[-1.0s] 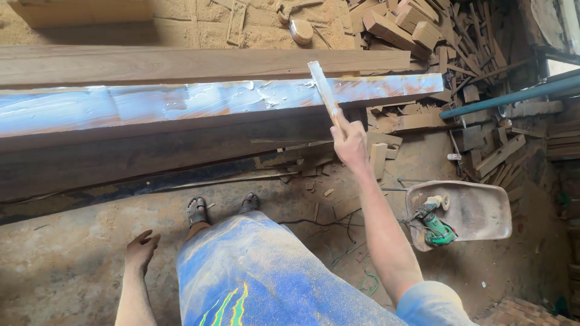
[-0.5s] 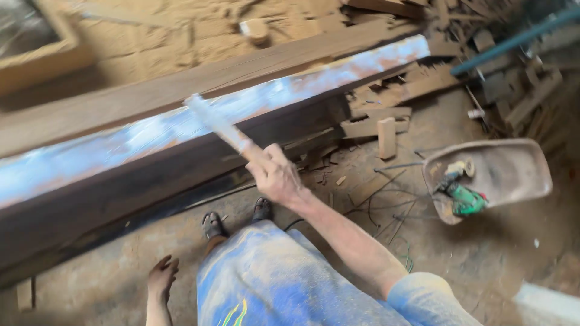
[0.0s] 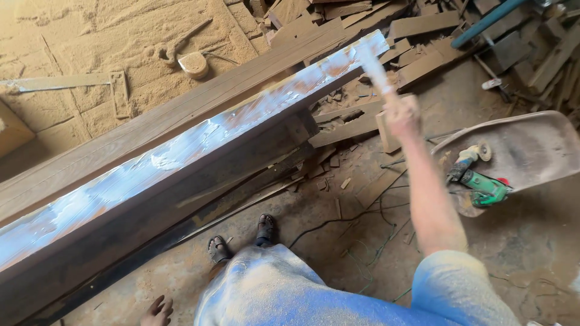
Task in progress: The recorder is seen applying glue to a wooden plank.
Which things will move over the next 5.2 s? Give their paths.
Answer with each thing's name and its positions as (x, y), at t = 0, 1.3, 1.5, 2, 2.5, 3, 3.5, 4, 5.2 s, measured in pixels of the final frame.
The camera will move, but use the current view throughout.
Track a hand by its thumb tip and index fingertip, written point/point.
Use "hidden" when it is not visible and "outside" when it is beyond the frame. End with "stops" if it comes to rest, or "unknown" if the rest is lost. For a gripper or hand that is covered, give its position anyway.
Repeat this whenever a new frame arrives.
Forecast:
glue-coated wooden spreading stick: (390, 96) (398, 70) (369, 122) (401, 76) (399, 113) (300, 150) (93, 304) (27, 278) outside
left hand: (173, 294)/(163, 291) (181, 287)/(169, 285) (182, 283)/(171, 281) unknown
right hand: (386, 104)/(387, 94) (397, 73)/(399, 62) (360, 110)/(358, 99) (397, 74)/(402, 63) (401, 96)/(392, 99) (287, 139)/(280, 127) (43, 307)/(39, 279) (8, 291)/(9, 267) outside

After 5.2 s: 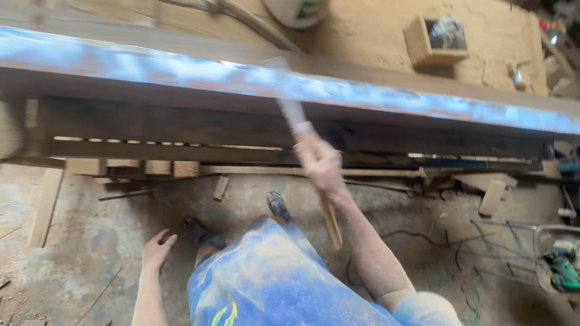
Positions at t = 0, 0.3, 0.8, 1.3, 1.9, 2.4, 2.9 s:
glue-coated wooden spreading stick: (311, 156) (318, 161) (245, 167) (320, 163) (184, 152) (193, 148) (73, 118)
left hand: (174, 235)/(166, 228) (140, 252)/(134, 246) (149, 250)/(144, 245) (143, 263)/(136, 259) (137, 257)/(133, 252) (130, 266)/(124, 261) (121, 259)/(118, 255)
right hand: (300, 147)/(301, 138) (317, 161)/(322, 143) (233, 144)/(236, 129) (311, 133)/(317, 121) (163, 140)/(167, 112) (171, 114)/(182, 102) (22, 105)/(25, 76)

